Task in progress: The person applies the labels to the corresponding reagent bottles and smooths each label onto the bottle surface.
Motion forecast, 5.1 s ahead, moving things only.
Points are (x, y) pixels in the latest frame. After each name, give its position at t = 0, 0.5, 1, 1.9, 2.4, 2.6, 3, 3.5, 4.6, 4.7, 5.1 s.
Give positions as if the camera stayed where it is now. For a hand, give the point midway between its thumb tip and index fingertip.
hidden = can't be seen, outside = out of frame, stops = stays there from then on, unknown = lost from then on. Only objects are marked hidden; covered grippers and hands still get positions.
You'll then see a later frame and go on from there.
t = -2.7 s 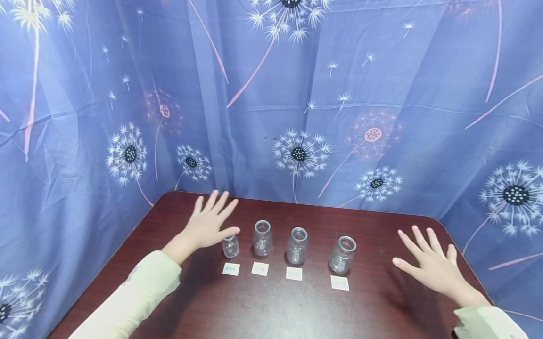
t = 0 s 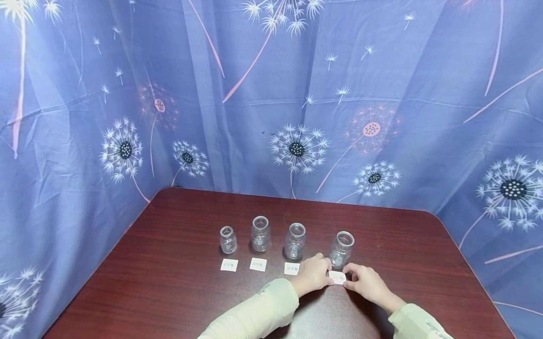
white adhesive label: (337, 278) (338, 279) (339, 279) (342, 273) (343, 269) (342, 268) (340, 269) (341, 269) (343, 273) stops
left hand: (334, 278) (334, 280) (335, 280) (339, 276) (340, 267) (339, 266) (337, 265) (338, 266) (343, 271) stops
right hand: (346, 279) (347, 281) (347, 282) (352, 277) (351, 275) (350, 276) (352, 271) stops

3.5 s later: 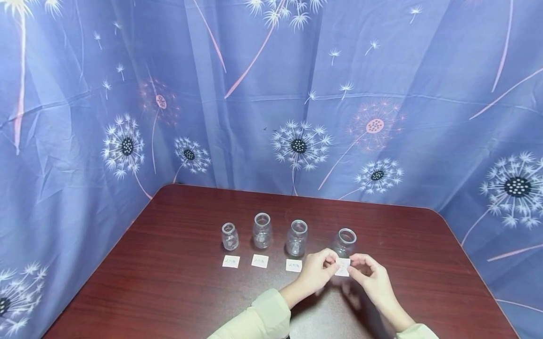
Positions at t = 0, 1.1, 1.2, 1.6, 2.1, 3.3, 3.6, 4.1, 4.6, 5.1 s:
white adhesive label: (343, 266) (346, 270) (346, 271) (345, 271) (346, 272) (348, 277) (349, 278) (347, 278) (347, 272) (349, 277)
left hand: (340, 264) (345, 268) (345, 268) (344, 269) (346, 269) (348, 274) (348, 276) (346, 274) (344, 273) (351, 270)
right hand: (352, 263) (354, 264) (355, 265) (353, 266) (355, 267) (357, 274) stops

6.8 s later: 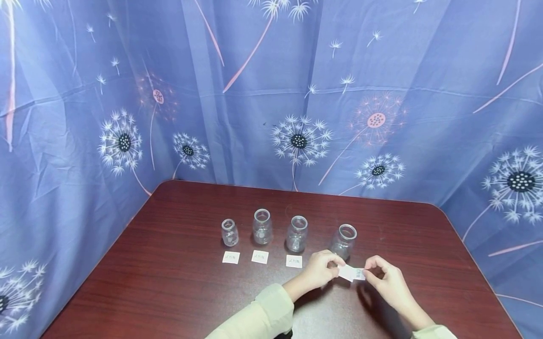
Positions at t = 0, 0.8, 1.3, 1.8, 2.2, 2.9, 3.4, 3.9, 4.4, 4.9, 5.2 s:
white adhesive label: (359, 274) (360, 273) (356, 277) (351, 264) (349, 260) (344, 256) (343, 254) stops
left hand: (343, 269) (344, 268) (356, 269) (348, 261) (344, 259) (341, 255) (339, 252) (339, 250) (337, 248) (341, 237) (344, 240)
right hand: (367, 271) (368, 271) (361, 273) (363, 264) (359, 260) (356, 258) (355, 255) (355, 255) (357, 254) (357, 246) (352, 243)

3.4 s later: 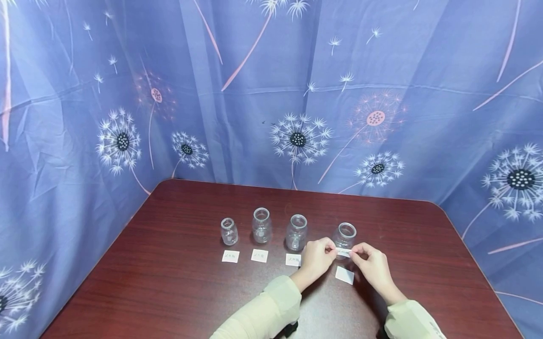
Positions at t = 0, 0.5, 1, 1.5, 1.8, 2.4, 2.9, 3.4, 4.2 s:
left hand: (339, 250) (338, 249) (337, 246) (340, 236) (344, 238) (342, 240) (341, 238) stops
right hand: (355, 253) (354, 253) (356, 253) (356, 245) (352, 242) (352, 241) (354, 240) (356, 242) (352, 240)

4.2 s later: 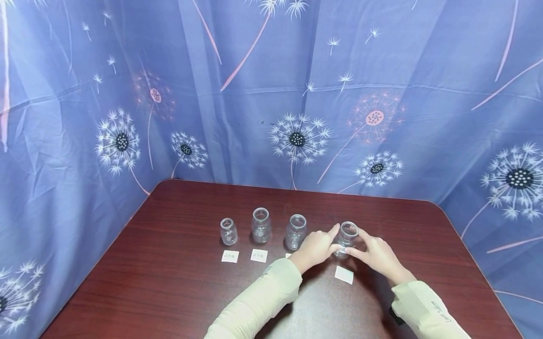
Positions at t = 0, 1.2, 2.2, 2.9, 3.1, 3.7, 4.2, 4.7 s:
white adhesive label with backing: (288, 255) (288, 255) (292, 259) (291, 259) (291, 259) (292, 262) stops
left hand: (343, 235) (305, 230) (290, 259) stops
right hand: (351, 239) (320, 240) (298, 259) (300, 262) stops

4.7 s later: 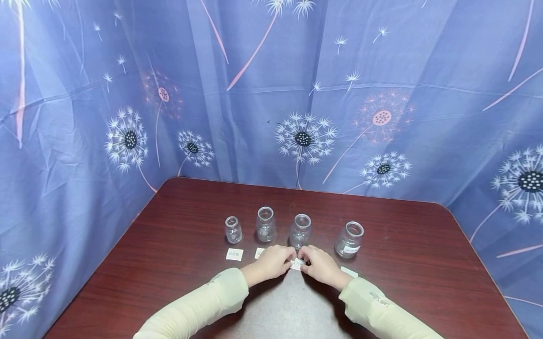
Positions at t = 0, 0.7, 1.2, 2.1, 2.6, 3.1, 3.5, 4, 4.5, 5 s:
left hand: (295, 262) (299, 253) (303, 256) stops
right hand: (303, 264) (309, 263) (313, 260) (312, 252) stops

